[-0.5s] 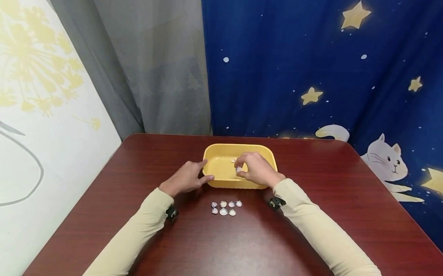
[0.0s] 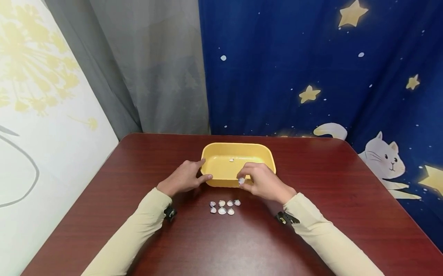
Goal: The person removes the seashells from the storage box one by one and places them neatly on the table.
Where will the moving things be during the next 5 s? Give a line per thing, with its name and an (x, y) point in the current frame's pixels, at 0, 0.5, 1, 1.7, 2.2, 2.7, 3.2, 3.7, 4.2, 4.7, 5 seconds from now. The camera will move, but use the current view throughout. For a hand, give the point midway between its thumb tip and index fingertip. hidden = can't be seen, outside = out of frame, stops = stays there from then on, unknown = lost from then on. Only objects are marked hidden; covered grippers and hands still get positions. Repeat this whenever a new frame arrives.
white seashell: (242, 180) (244, 197) (243, 207) (241, 211) stops
right hand: (235, 183) (237, 200) (238, 212) (236, 216) (234, 214) (236, 207) (234, 179) (233, 168) stops

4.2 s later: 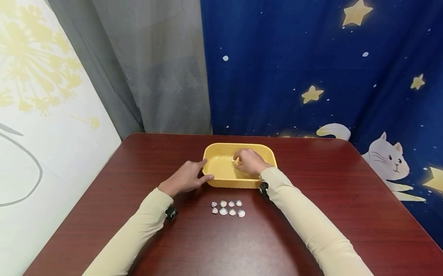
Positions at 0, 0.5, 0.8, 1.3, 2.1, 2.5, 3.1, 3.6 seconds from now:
small white seashell: (234, 161) (234, 161) (234, 161) hidden hidden hidden (241, 174) (247, 180)
right hand: (231, 164) (231, 164) (232, 165) (230, 167) (233, 168) (233, 169) (237, 175) (243, 182)

